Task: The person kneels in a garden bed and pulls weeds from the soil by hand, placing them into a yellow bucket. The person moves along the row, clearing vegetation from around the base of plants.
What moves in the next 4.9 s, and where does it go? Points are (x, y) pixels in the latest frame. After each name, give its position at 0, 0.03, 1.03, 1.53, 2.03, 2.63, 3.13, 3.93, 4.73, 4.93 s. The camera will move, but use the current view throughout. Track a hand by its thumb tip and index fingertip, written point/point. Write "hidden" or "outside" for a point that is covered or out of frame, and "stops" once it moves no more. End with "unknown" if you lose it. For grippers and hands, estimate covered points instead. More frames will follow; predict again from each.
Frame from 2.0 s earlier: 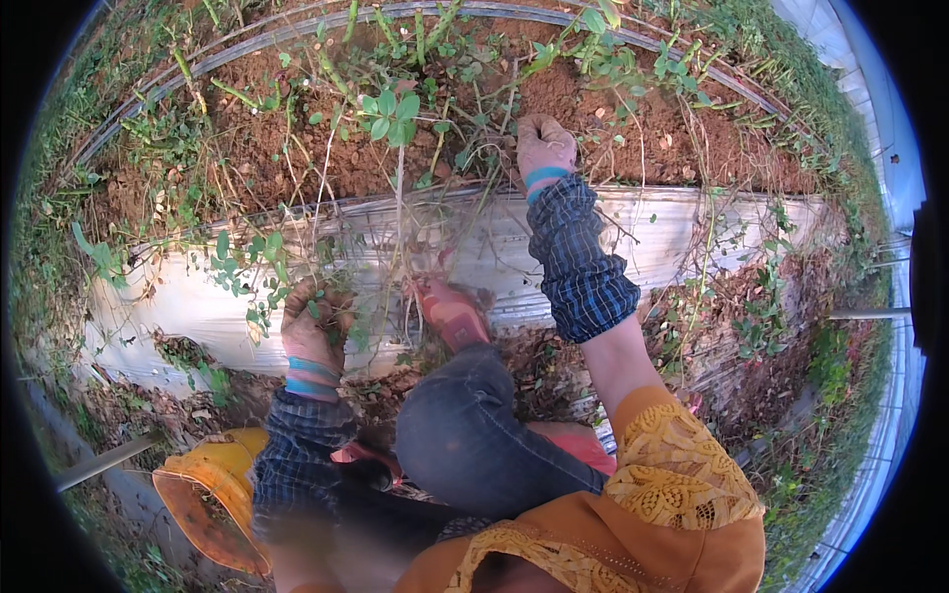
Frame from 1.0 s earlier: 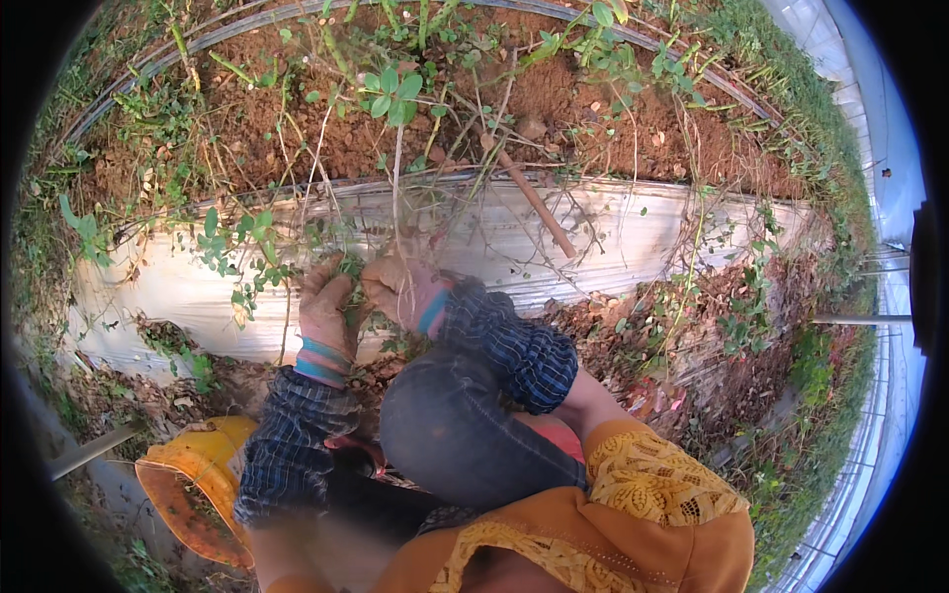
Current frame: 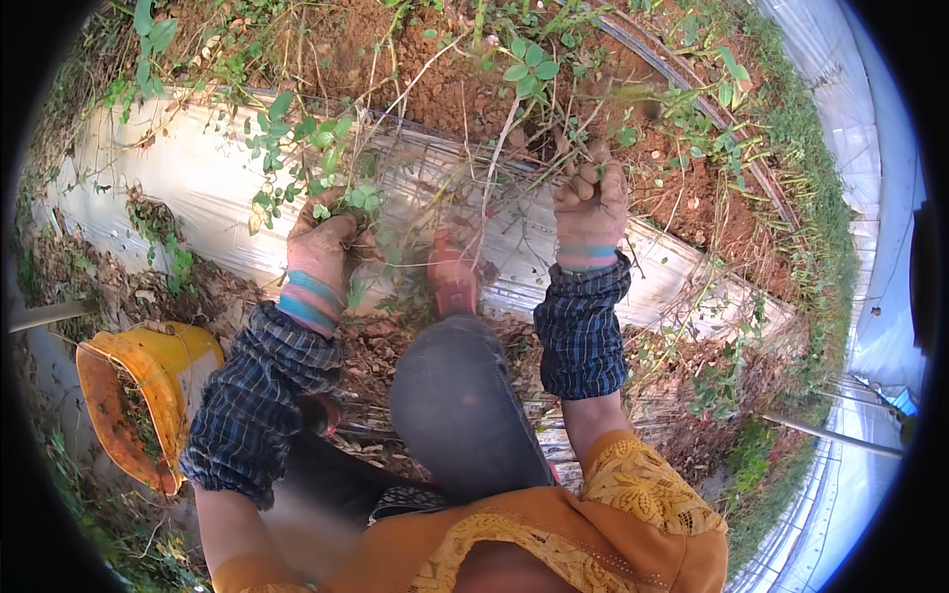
yellow plastic bucket: (148, 400) (148, 400) (148, 400) (148, 405) (143, 400) (144, 402) (125, 382) (112, 365) stops
long-handled weeding trowel: (564, 148) (564, 148) (580, 201) (579, 173) (599, 214) (594, 234) (652, 328) (312, 295) (292, 332) (300, 333)
bunch of weeds: (353, 215) (353, 216) (57, 418) (140, 459) (140, 459) (134, 460) hidden hidden hidden hidden
bunch of broad-leaved weeds: hidden hidden (160, 267) (160, 267) (160, 267) (160, 267) (160, 267) (160, 267) (210, 272) (163, 221)
left hand: (350, 220)/(338, 187) (351, 221)/(340, 187) (60, 415)/(57, 396) (112, 451)/(91, 443) (169, 429)/(123, 417) (170, 443)/(167, 446) (86, 425)/(87, 422) (130, 275)/(112, 260) (225, 276)/(222, 272) (175, 232)/(168, 232)
right hand: (609, 165)/(596, 152) (617, 185)/(603, 167) (559, 271)/(570, 259) (579, 224)/(585, 227) (608, 281)/(614, 282) (600, 283)/(587, 277) (654, 388)/(618, 383) (387, 329)/(394, 313) (362, 362)/(361, 339) (376, 366)/(371, 333)

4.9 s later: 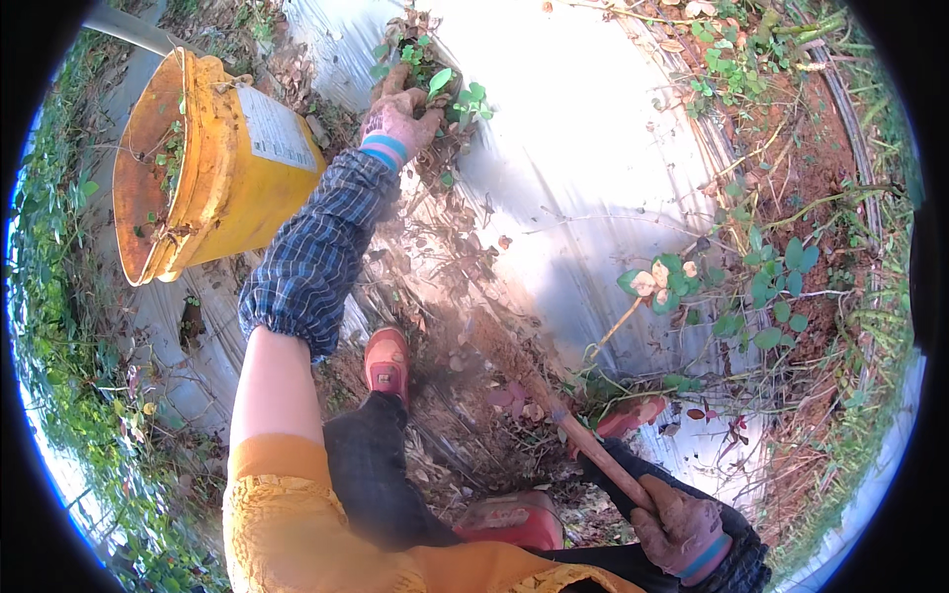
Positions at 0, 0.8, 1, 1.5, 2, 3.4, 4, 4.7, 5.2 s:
long-handled weeding trowel: (564, 417) (568, 424) (569, 429) (568, 433) (573, 437) (562, 444) (572, 453) (560, 441) (559, 449)
bunch of broad-leaved weeds: (437, 89) (449, 111) (480, 250) (423, 87) (425, 88) (469, 249) (376, 185) (385, 206) (452, 350)
left hand: (433, 112)/(420, 101) (434, 127)/(438, 119) (463, 252)/(479, 243) (424, 98)/(405, 79) (420, 95)/(400, 81) (455, 247)/(443, 224) (383, 191)/(361, 166) (405, 222)/(388, 204) (442, 350)/(461, 335)
right hand: (637, 519)/(646, 483) (649, 523)/(657, 480) (648, 526)/(657, 484) (645, 524)/(655, 484) (644, 526)/(656, 483) (630, 541)/(651, 495) stops

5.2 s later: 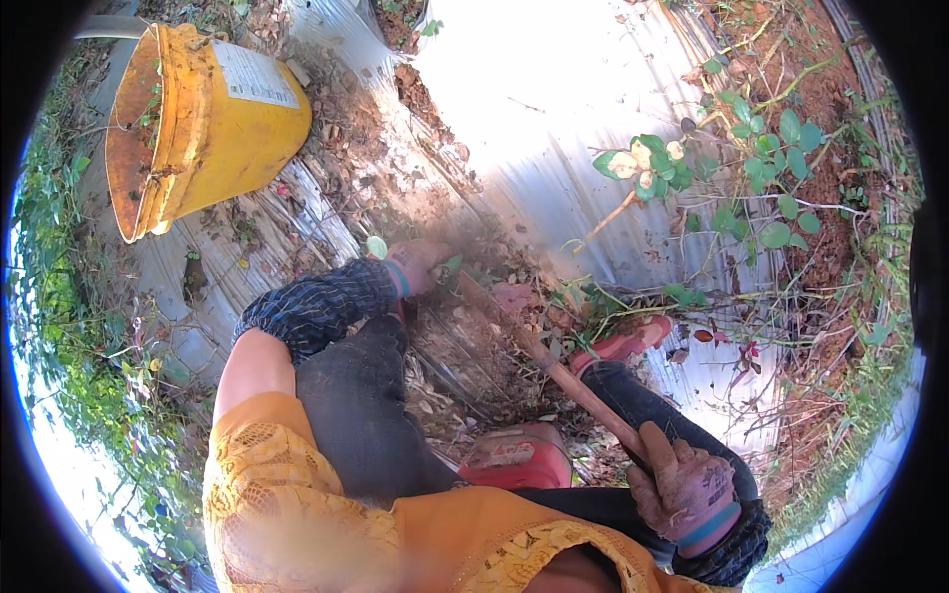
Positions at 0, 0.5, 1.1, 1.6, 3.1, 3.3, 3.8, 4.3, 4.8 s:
long-handled weeding trowel: (550, 365) (576, 427) (775, 371) (853, 287) (587, 271) (598, 305) (812, 420) hidden (893, 265)
bunch of broad-leaved weeds: (442, 267) hidden hidden (60, 291) hidden hidden hidden hidden hidden
right hand: (632, 483)/(650, 429) (641, 493)/(659, 466) (726, 473)/(724, 428) (792, 390)/(773, 354) (587, 400)/(582, 386) (593, 452)/(593, 428) (736, 576)/(742, 548) unknown

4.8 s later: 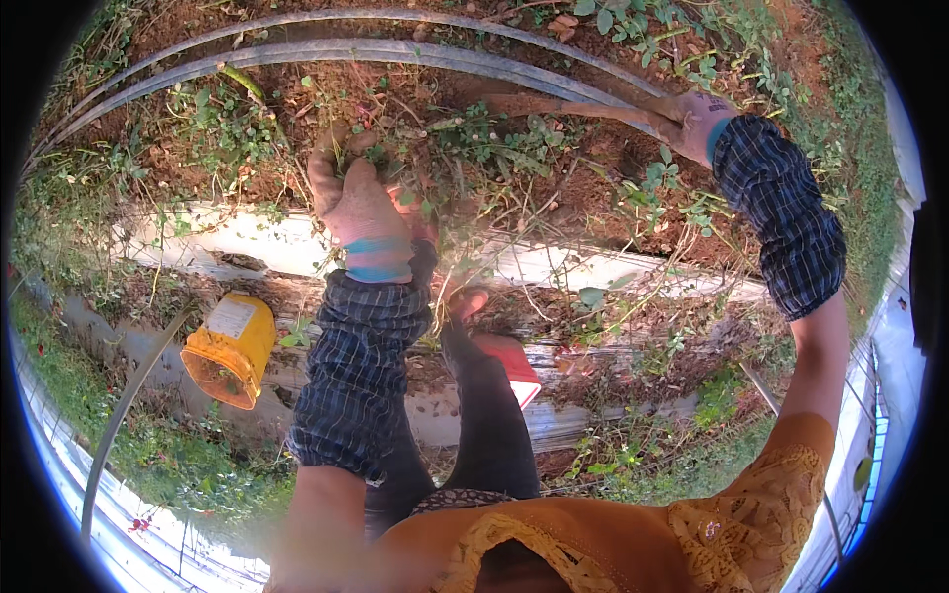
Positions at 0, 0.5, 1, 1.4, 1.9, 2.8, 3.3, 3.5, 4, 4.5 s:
long-handled weeding trowel: (571, 107) (564, 125) (499, 103) (492, 94) (502, 119) (460, 118) (623, 153) (618, 157) (580, 104) (566, 101)
handful of weeds and dry leaves: (363, 156) (307, 95) (297, 132) (333, 114) (333, 100) (332, 81) (347, 92) hidden hidden hidden
left hand: (370, 163)/(341, 129) (300, 100)/(271, 85) (295, 138)/(265, 124) (364, 89)/(327, 96) (363, 108)/(349, 104) (326, 92)/(313, 85) (359, 98)/(359, 89) (424, 76)/(411, 53) (442, 67)/(434, 55) (440, 62)/(418, 53)
right hand: (662, 121)/(659, 110) (635, 140)/(635, 137) (577, 117)/(579, 106) (578, 100)/(584, 95) (556, 128)/(566, 141) (534, 129)/(537, 131) (681, 179)/(676, 186) (670, 185)/(668, 195) (638, 136)/(638, 144) (624, 134)/(629, 141)

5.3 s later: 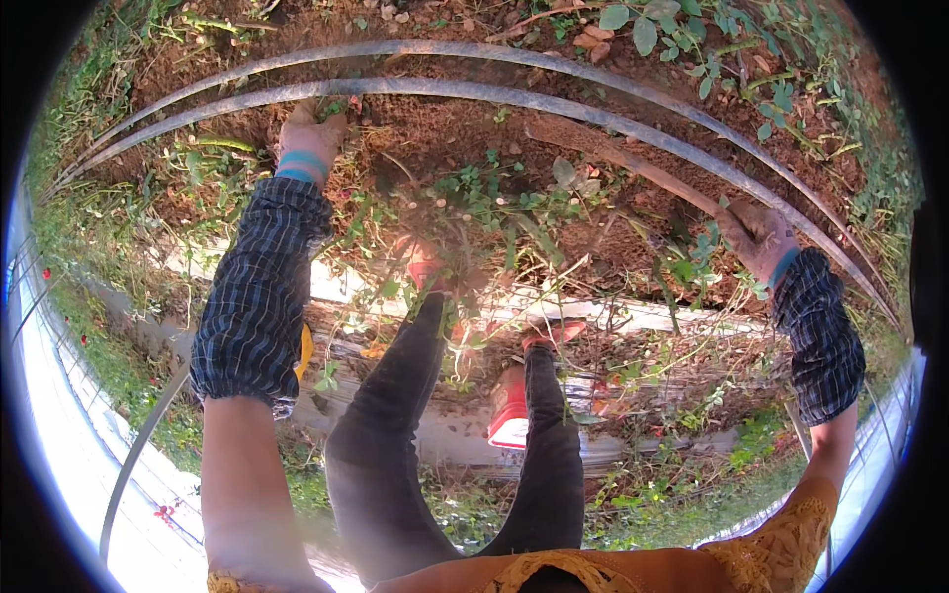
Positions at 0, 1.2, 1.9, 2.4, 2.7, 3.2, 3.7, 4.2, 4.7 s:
long-handled weeding trowel: (635, 165) (605, 149) (702, 137) (670, 109) (652, 150) (508, 83) stops
handful of weeds and dry leaves: (329, 107) (291, 134) (309, 177) (572, 365) (585, 304) (571, 276) (515, 257) (523, 258) (534, 271)
left hand: (341, 117)/(320, 105) (303, 150)/(284, 122) (291, 141)/(307, 133) (571, 358)/(577, 301) (597, 296)/(593, 263) (586, 270)/(579, 238) (526, 253)/(517, 223) (526, 246)/(519, 225) (541, 269)/(529, 242)
right hand: (719, 221)/(723, 218) (682, 181)/(683, 173) (769, 222)/(763, 236) (717, 164)/(717, 171) (739, 209)/(744, 208) (595, 65)/(602, 57) (607, 37)/(602, 27) (620, 60)/(615, 53) (590, 42)/(592, 33)

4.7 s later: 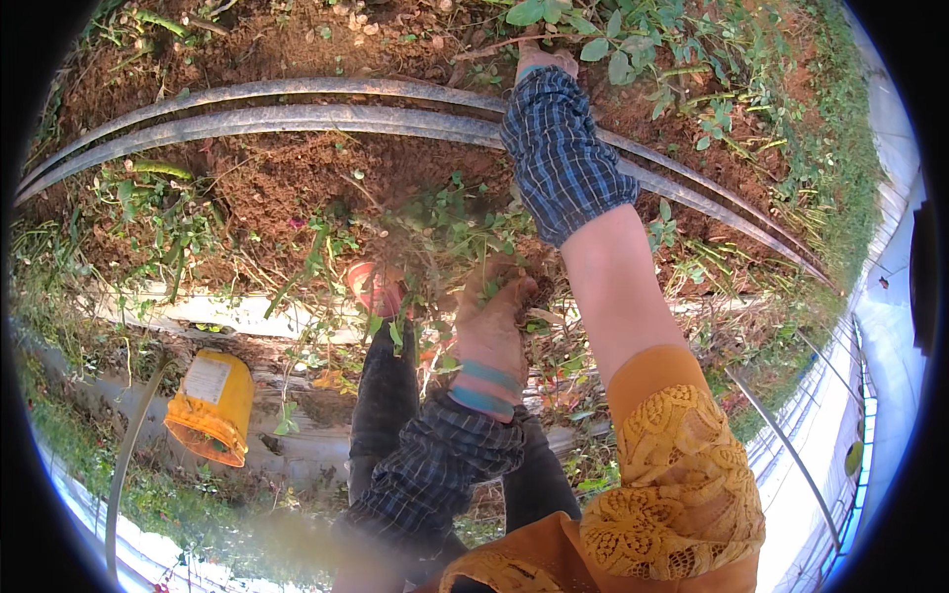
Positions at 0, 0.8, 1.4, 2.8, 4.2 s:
handful of weeds and dry leaves: (512, 289) (515, 287) (507, 278) (215, 544) hidden
left hand: (520, 287)/(502, 261) (515, 276)/(508, 253) (518, 265)/(504, 245) (214, 560)/(201, 540) (602, 372)/(589, 356)
right hand: (532, 58)/(533, 48) (529, 83)/(528, 71) (617, 101)/(612, 107) (572, 442)/(553, 414) (440, 190)/(445, 170)

